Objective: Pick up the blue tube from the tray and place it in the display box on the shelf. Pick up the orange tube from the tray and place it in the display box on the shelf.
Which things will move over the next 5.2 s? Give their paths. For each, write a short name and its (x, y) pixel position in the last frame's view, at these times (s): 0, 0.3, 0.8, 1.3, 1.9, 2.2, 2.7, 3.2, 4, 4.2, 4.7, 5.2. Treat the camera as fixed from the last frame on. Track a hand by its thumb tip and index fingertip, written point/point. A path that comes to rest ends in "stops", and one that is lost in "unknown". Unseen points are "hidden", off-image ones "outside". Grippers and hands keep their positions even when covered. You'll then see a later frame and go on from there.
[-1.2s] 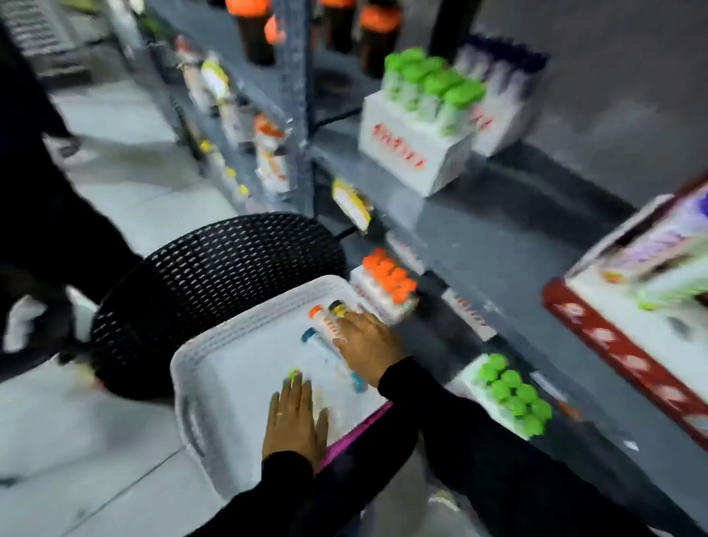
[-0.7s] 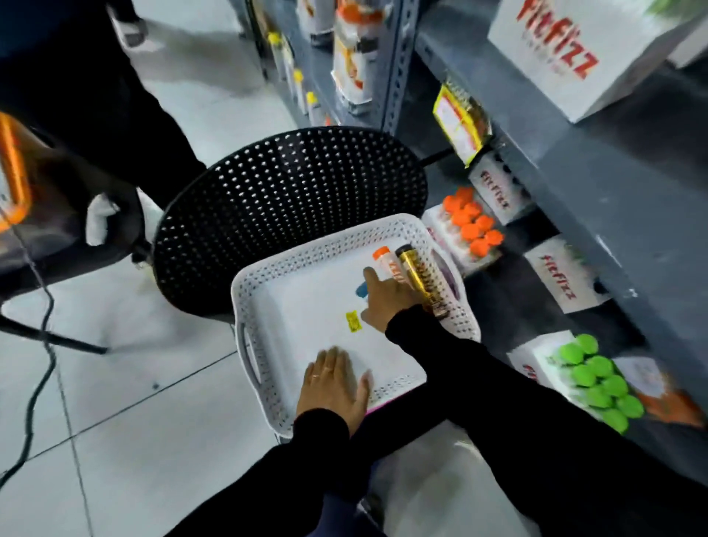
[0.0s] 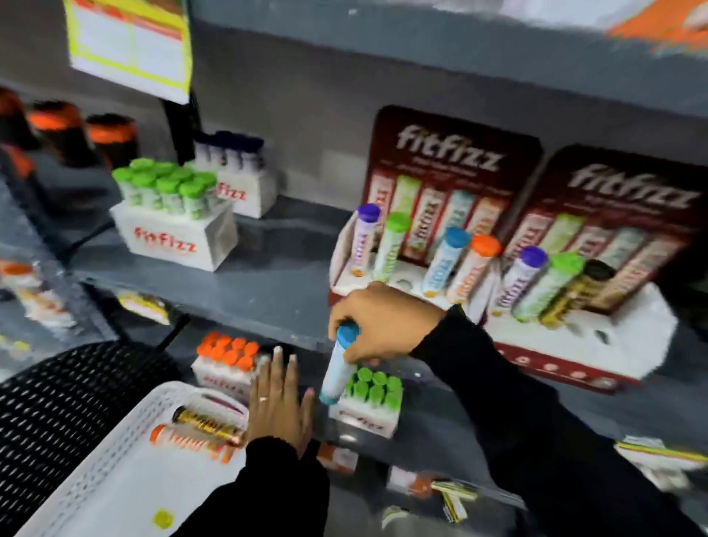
blue Fitfizz tube: (338, 364) (435, 341) (559, 364) (638, 341) (620, 314) (614, 308) (617, 303) stops
orange Fitfizz tube: (191, 443) (191, 443) (191, 443) (191, 443) (191, 443) (191, 443) (191, 443) (191, 443) (203, 446) (262, 411) (414, 345) (514, 367)
left hand: (308, 385)/(287, 363) (378, 355)/(353, 348) (391, 354)/(358, 345) (393, 355)/(357, 346) (391, 354)/(356, 347) (392, 355)/(358, 349) (387, 358)/(360, 342) (232, 482)/(209, 486) (230, 511)/(208, 511) (243, 471)/(215, 476) (371, 372)/(345, 344) (396, 364)/(367, 352)
right hand: (347, 354)/(332, 341) (438, 308)/(423, 299) (578, 336)/(555, 328) (687, 314)/(637, 293) (657, 291)/(636, 281) (643, 277)/(624, 267) (584, 284)/(565, 229) (232, 428)/(231, 440) (201, 436)/(196, 426) (251, 387)/(268, 398) (417, 331)/(410, 326) (518, 341)/(504, 313)

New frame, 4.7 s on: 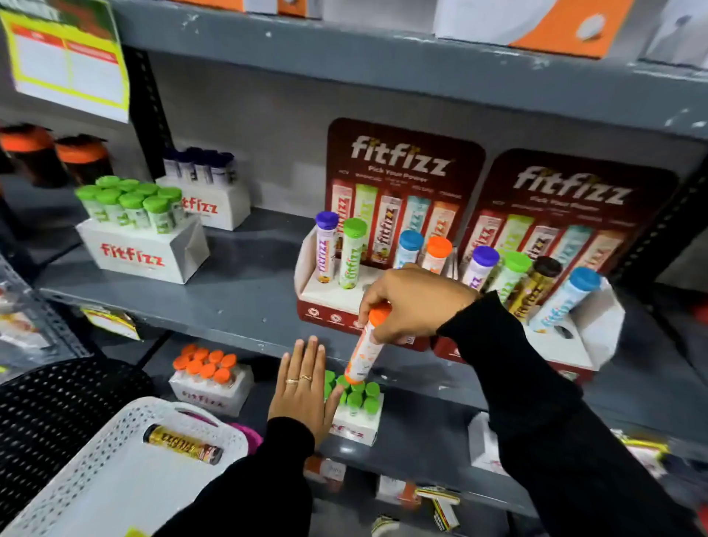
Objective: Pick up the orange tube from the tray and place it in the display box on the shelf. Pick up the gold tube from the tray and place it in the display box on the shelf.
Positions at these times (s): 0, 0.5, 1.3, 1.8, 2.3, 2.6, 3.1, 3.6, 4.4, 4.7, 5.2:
orange Fitfizz tube: (367, 345) (464, 362) (610, 307) (594, 312) stops
gold Fitfizz tube: (183, 444) (183, 444) (183, 444) (183, 444) (183, 444) (183, 444) (162, 440) (199, 434) (366, 324) (380, 314) (383, 268)
left hand: (337, 376)/(314, 350) (361, 367)/(337, 357) (366, 362)/(337, 355) (369, 362)/(339, 360) (324, 376)/(302, 356) (219, 493)/(189, 479) (207, 515)/(176, 523) (208, 515)/(182, 517) (320, 356)/(293, 352) (318, 351)/(293, 351) (318, 349)/(299, 353)
right hand: (370, 331)/(364, 327) (466, 337)/(455, 311) (650, 287)/(646, 279) (625, 291)/(615, 282) (379, 313)/(354, 300) (227, 410)/(222, 421) (169, 440)/(157, 411) (176, 418)/(192, 419) (379, 309)/(358, 297) (389, 290)/(362, 269) (390, 244)/(384, 236)

